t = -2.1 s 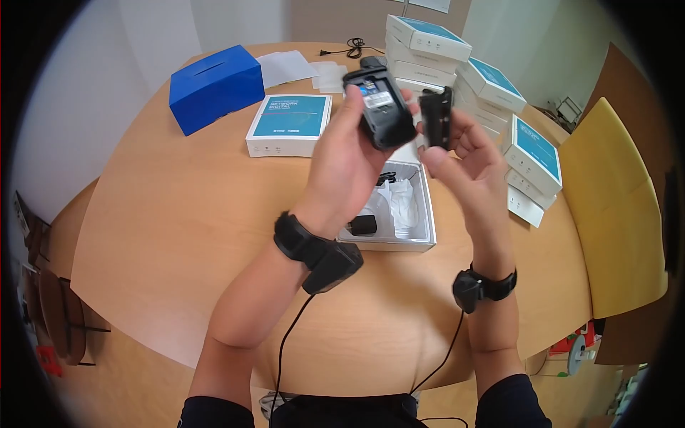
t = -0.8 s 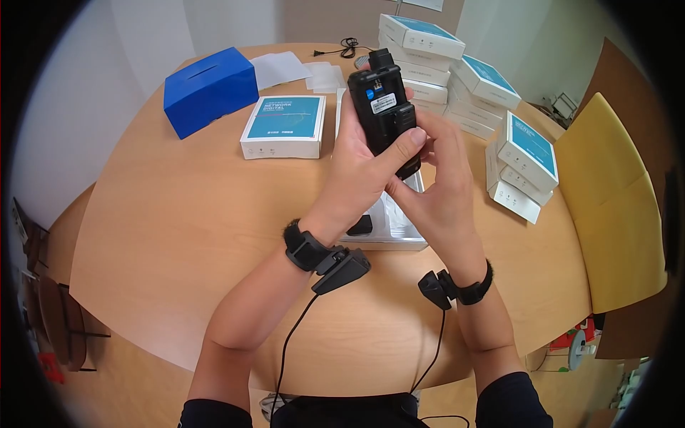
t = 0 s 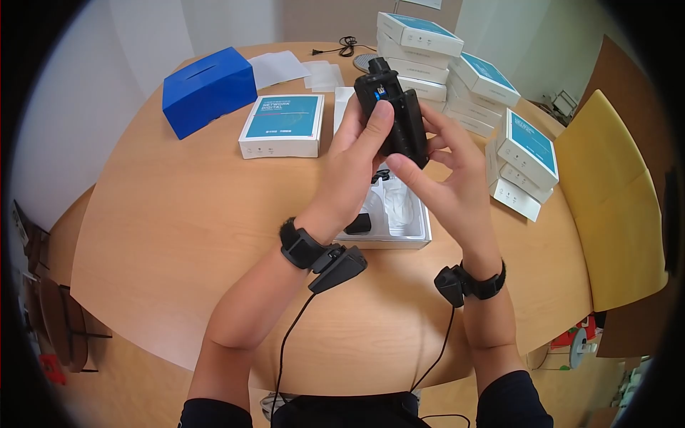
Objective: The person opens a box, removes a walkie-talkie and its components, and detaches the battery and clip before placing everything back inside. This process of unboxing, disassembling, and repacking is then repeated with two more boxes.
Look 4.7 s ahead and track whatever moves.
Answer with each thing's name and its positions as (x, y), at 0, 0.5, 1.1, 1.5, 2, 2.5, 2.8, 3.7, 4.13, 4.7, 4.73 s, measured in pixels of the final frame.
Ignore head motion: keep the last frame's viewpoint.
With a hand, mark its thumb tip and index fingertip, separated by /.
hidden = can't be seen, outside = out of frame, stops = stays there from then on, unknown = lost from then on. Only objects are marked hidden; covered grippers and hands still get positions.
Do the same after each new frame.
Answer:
black walkie-talkie body: (384, 105) (346, 83) (374, 99) (376, 105) (409, 127) (393, 116) (390, 110) (354, 90) (361, 92) (374, 89) (375, 89)
black battery pack with belt clip: (408, 128) (434, 122) (404, 141) (395, 147) (415, 160) (403, 144) (407, 134) (446, 114) (446, 122) (404, 131) (404, 130)
left hand: (381, 98)/(396, 91) (315, 71)/(359, 63) (386, 100)/(377, 67) (411, 122)/(387, 85) (442, 150)/(421, 104) (416, 113)/(408, 101) (370, 97)/(406, 99) (314, 73)/(369, 75) (317, 76)/(373, 80) (371, 85)/(402, 88) (379, 86)/(405, 88)
right hand: (392, 164)/(415, 104) (425, 152)/(444, 95) (388, 171)/(411, 102) (379, 186)/(406, 105) (390, 206)/(435, 79) (389, 188)/(417, 91) (396, 175)/(413, 93) (459, 151)/(453, 95) (477, 134)/(446, 98) (391, 175)/(407, 104) (390, 175)/(405, 105)

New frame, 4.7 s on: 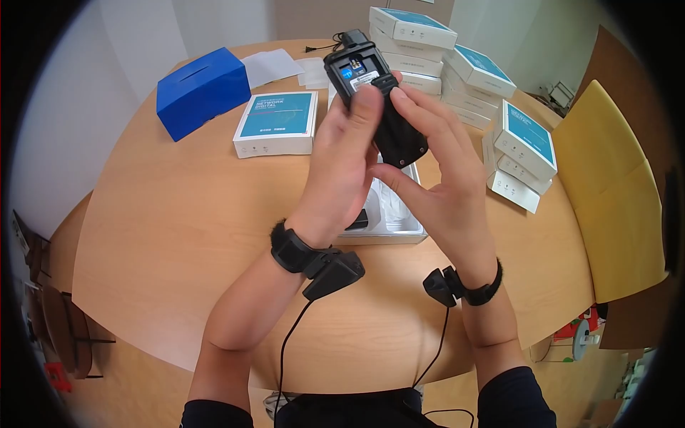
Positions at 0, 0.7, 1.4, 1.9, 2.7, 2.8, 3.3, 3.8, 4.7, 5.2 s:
black walkie-talkie body: (364, 82) (401, 117) (399, 121) (398, 122) (387, 119) (386, 117) (361, 114) (350, 123) stops
black battery pack with belt clip: (395, 123) (407, 144) (407, 135) (406, 133) (378, 121) (379, 119) (356, 122) (350, 134) (338, 134) (344, 137)
left hand: (366, 79)/(395, 80) (427, 121)/(417, 109) (426, 121)/(417, 115) (426, 122)/(415, 117) (355, 85)/(402, 100) (351, 85)/(400, 99) (311, 71)/(368, 93) (301, 78)/(357, 101) (274, 90)/(348, 102) (277, 88)/(347, 102)
right hand: (383, 169)/(394, 97) (391, 194)/(427, 76) (393, 175)/(424, 86) (389, 173)/(427, 89) (389, 170)/(404, 92) (392, 168)/(399, 94) (372, 166)/(364, 141) (372, 170)/(359, 154) (365, 172)/(353, 151) (367, 176)/(360, 153)

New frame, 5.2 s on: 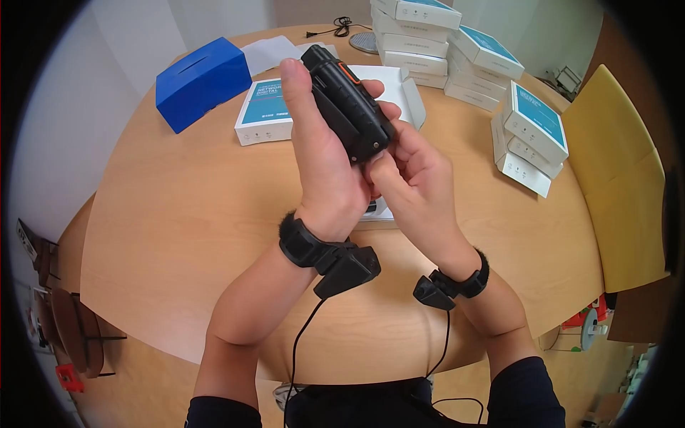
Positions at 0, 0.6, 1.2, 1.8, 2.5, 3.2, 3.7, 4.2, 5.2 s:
black walkie-talkie body: (349, 104) (346, 96) (348, 96) (345, 103) (339, 83) (343, 61) (364, 77) (388, 97) (403, 101)
black battery pack with belt clip: (347, 114) (347, 107) (357, 108) (348, 110) (376, 110) (387, 106) (387, 105) (395, 119) (410, 112)
left hand: (273, 65)/(350, 80) (273, 62)/(348, 70) (312, 53)/(355, 73) (301, 59)/(357, 82) (303, 52)/(339, 57) (290, 45)/(351, 37) (415, 91)/(378, 57) (425, 101)/(403, 80) (433, 116)/(412, 86)
right hand: (374, 157)/(365, 133) (381, 137)/(362, 132) (379, 141)/(366, 149) (371, 150)/(360, 150) (384, 150)/(398, 103) (391, 146)/(395, 82) (381, 147)/(398, 91) (390, 160)/(405, 59) (395, 153)/(416, 44)

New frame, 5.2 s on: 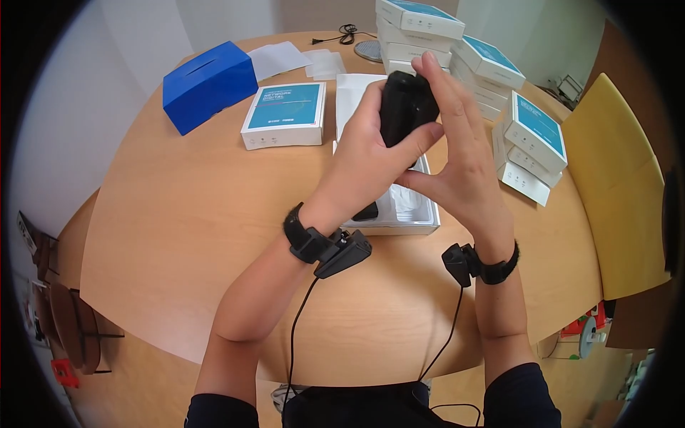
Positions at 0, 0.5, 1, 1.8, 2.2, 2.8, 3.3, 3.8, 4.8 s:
black walkie-talkie body: (407, 111) (412, 117) (420, 119) (407, 196) stops
black battery pack with belt clip: (413, 122) (419, 123) (425, 126) (409, 200) stops
white and teal product box: (390, 193) (390, 193) (390, 193) (390, 193) (390, 193) (390, 192) (399, 191) (406, 193) (401, 196)
left hand: (435, 126)/(415, 97) (437, 133)/(416, 107) (414, 91)/(428, 110) (354, 119)/(348, 116) (341, 138)/(334, 125) (333, 121)/(336, 125) (342, 129)/(338, 120) (339, 157)/(335, 126) (336, 161)/(336, 129)
right hand: (398, 161)/(420, 58) (408, 161)/(420, 64) (403, 163)/(436, 62) (406, 202)/(400, 168) (422, 131)/(422, 137) (426, 161)/(418, 158) (435, 160)/(422, 156) (443, 157)/(430, 143) (434, 165)/(426, 145)

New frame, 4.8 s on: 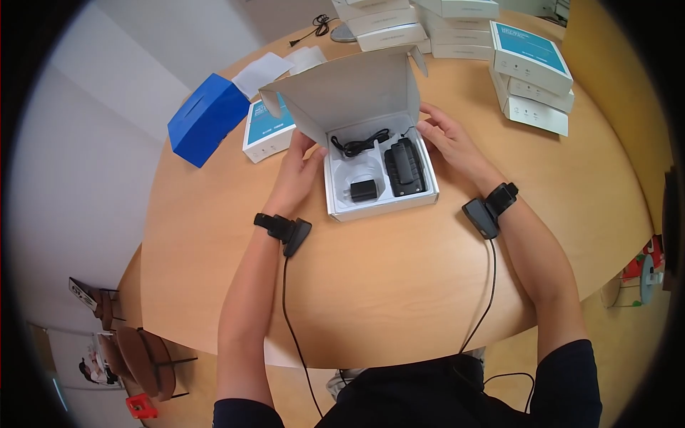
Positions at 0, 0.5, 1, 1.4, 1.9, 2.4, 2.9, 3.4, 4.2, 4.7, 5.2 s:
white and teal product box: (378, 166) (375, 168) (378, 167) (378, 167) (379, 174) (381, 162) (396, 148) (363, 138) (363, 144) (364, 154) (364, 155)
left hand: (325, 150)/(315, 121) (327, 148)/(317, 122) (328, 151)/(318, 124) (326, 156)/(318, 130) (327, 154)/(329, 136) (325, 154)/(325, 131) (371, 177)/(355, 134) (332, 142)/(316, 117) (332, 149)/(314, 120) (335, 147)/(314, 118) (287, 130)/(316, 117)
right hand: (419, 123)/(408, 106) (417, 125)/(408, 108) (419, 123)/(410, 103) (421, 126)/(411, 108) (411, 125)/(409, 114) (402, 113)/(399, 110) (428, 103)/(413, 125) (410, 122)/(402, 86) (422, 82)/(406, 76) (419, 126)/(397, 89) (408, 137)/(390, 97)

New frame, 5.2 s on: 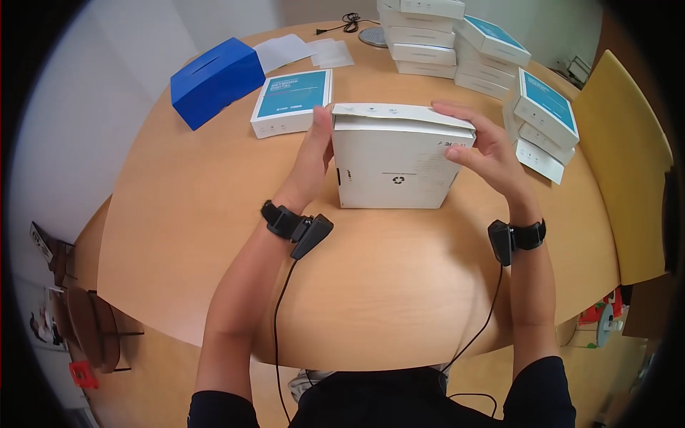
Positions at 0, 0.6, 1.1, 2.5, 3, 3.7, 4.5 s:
white and teal product box: (398, 157) (397, 152) (403, 129) (556, 96) stops
white and teal product box: (291, 102) (291, 102) (291, 102) (291, 102) (291, 102) (291, 102) (344, 115)
left hand: (338, 110)/(355, 107) (339, 106)/(356, 104) (351, 111)/(370, 115) (367, 146)/(362, 133) (372, 152)/(365, 137) (330, 120)/(333, 113) (329, 152)/(336, 116)
right hand: (446, 151)/(438, 111) (438, 160)/(445, 113) (443, 148)/(434, 118) (588, 103)/(580, 110) (594, 90)/(581, 92) (464, 119)/(450, 139) (464, 119)/(444, 131)

